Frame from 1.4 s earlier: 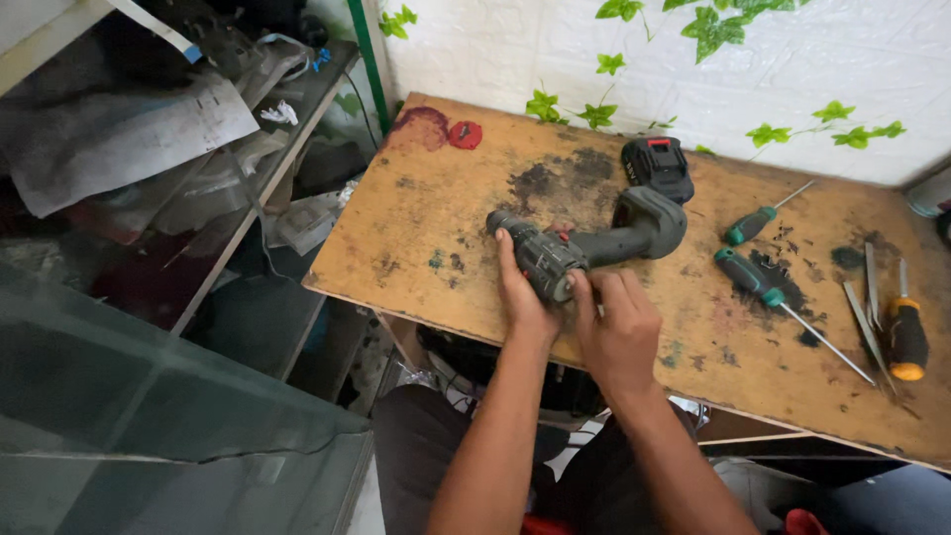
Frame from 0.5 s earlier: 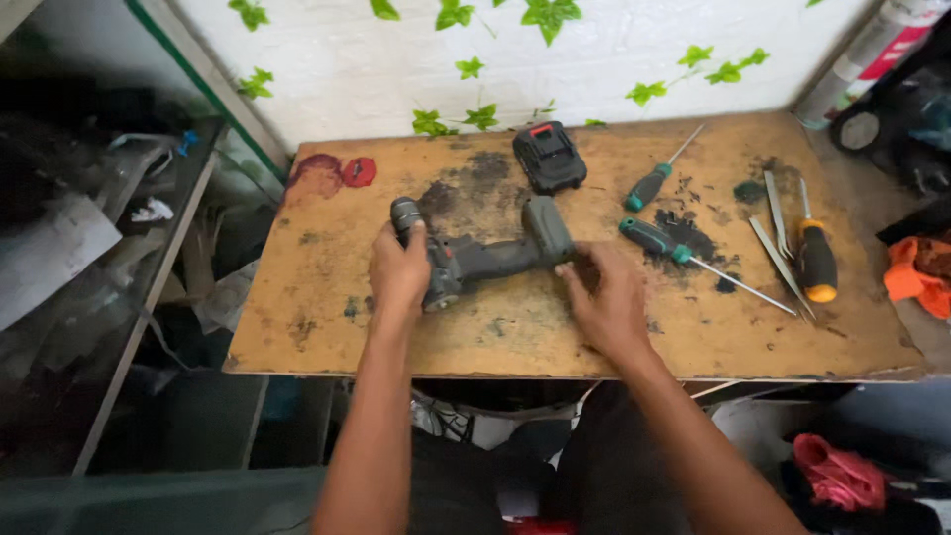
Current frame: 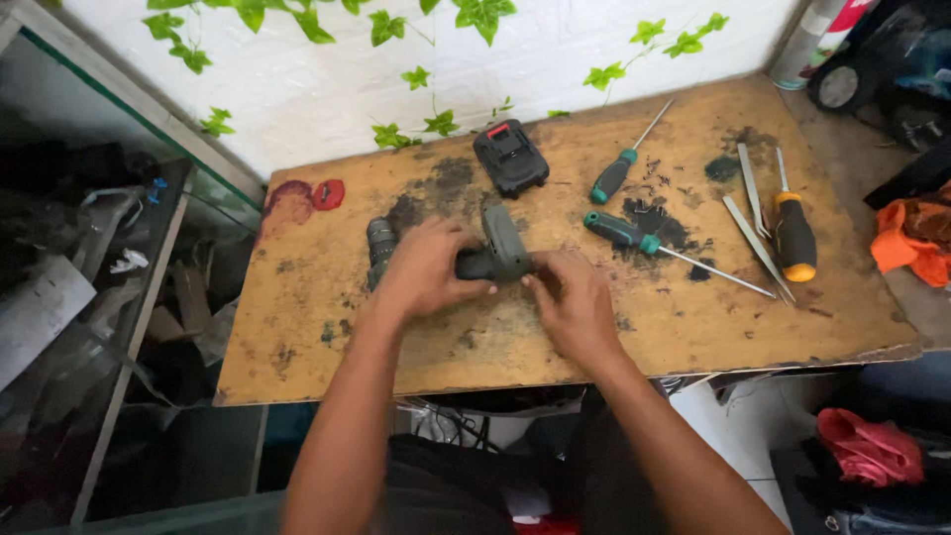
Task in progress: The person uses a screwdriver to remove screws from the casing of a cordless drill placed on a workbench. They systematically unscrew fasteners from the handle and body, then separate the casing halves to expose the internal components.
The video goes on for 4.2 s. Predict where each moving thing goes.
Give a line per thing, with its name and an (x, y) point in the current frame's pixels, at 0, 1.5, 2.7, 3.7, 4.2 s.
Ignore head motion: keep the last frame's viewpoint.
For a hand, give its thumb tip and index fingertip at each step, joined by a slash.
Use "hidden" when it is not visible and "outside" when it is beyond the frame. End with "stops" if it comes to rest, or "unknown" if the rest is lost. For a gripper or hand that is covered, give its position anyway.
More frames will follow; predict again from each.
gray cordless drill: (458, 265) (470, 276) (460, 281) (444, 281) (442, 272)
left hand: (490, 292)/(481, 255) (501, 305)/(477, 269) (504, 304)/(479, 273) (447, 314)/(447, 269) (452, 301)/(439, 260)
right hand: (524, 281)/(528, 270) (517, 306)/(528, 283) (515, 308)/(527, 292) (524, 301)/(532, 272) (566, 271)/(567, 249)

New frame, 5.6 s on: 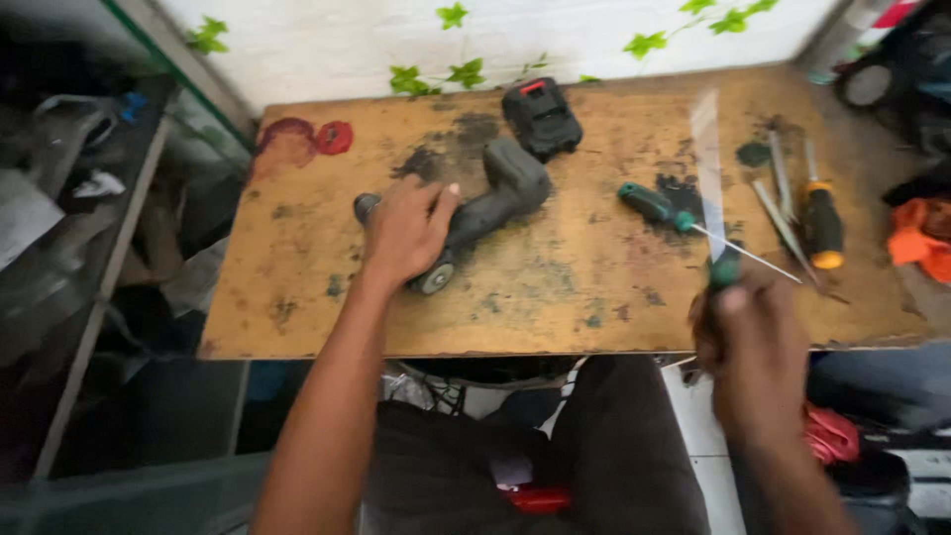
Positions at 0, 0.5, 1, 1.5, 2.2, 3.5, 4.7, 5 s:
smaller green-handled screwdriver: (721, 260) (563, 312) (553, 296) (552, 289) (542, 298) (593, 306) (598, 375) (591, 381)
left hand: (454, 188)/(448, 208) (449, 189)/(452, 208) (448, 181)/(456, 205) (451, 186)/(448, 219) (447, 180)/(444, 213) (393, 291)/(420, 210) (459, 301)/(445, 240) (461, 303)/(439, 248)
right hand: (730, 291)/(728, 284) (576, 333)/(582, 308) (570, 310)/(572, 287) (569, 302)/(562, 291) (555, 315)/(552, 305) (606, 328)/(612, 309) (606, 400)/(619, 375) (599, 408)/(609, 379)

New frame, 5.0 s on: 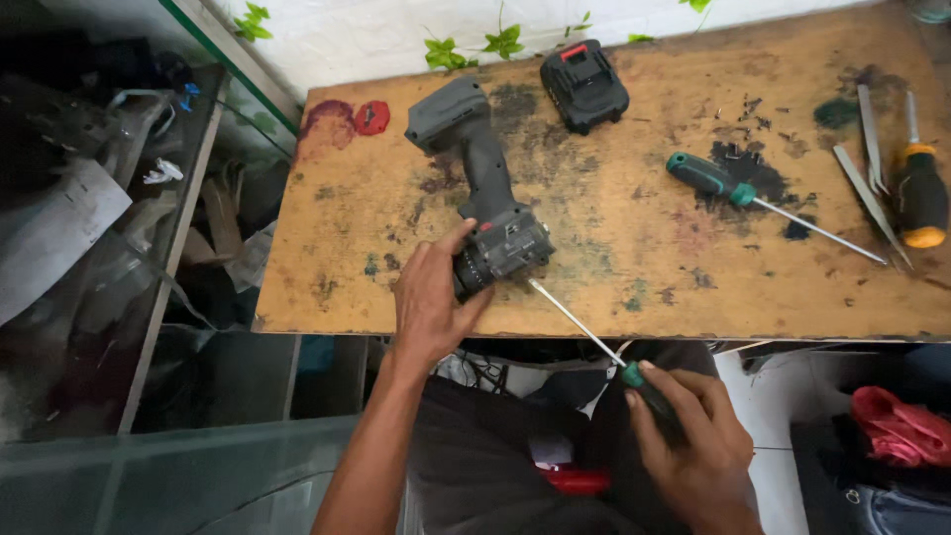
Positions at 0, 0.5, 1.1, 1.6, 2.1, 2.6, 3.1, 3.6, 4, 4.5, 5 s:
gray cordless drill: (492, 201) (510, 202) (504, 203) (498, 196) (491, 194) (498, 192) (491, 189) (513, 200) stops
smaller green-handled screwdriver: (626, 367) (618, 371) (615, 374) (616, 373) (623, 362) (644, 346) (636, 316) (652, 323) (651, 330) (646, 335) (653, 347)
left hand: (492, 283)/(468, 228) (495, 295)/(479, 246) (492, 291)/(474, 241) (494, 288)/(475, 238) (509, 275)/(478, 223) (512, 264)/(481, 193) (499, 251)/(469, 184) (534, 271)/(506, 209) (539, 281)/(512, 224) (540, 282)/(511, 224) (538, 280)/(501, 225)
right hand: (634, 394)/(645, 365) (624, 398)/(635, 370) (621, 400)/(631, 371) (622, 399)/(633, 372) (632, 390)/(646, 365) (661, 377)/(678, 350) (659, 351)/(675, 321) (678, 347)/(685, 325) (669, 362)/(680, 332) (665, 357)/(668, 337) (671, 370)/(680, 349)

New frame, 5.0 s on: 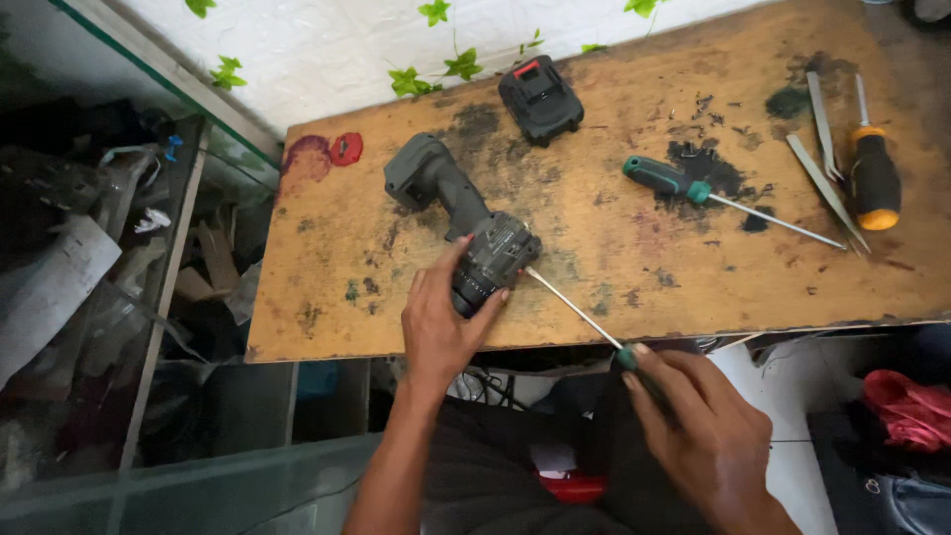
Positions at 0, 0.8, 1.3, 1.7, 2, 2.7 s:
gray cordless drill: (471, 218) (461, 218) (462, 206) (475, 209) (486, 233) (460, 223)
smaller green-handled screwdriver: (621, 349) (578, 232) (604, 238) stops
left hand: (503, 293)/(462, 243) (500, 295)/(454, 281) (491, 300)/(448, 279) (505, 276)/(483, 283) (512, 235)/(509, 236) (421, 202)/(484, 218)
right hand: (632, 372)/(637, 351) (562, 250)/(571, 223) (505, 200)/(484, 192) (530, 183)/(512, 192) (564, 175)/(511, 199) (575, 183)/(510, 198)

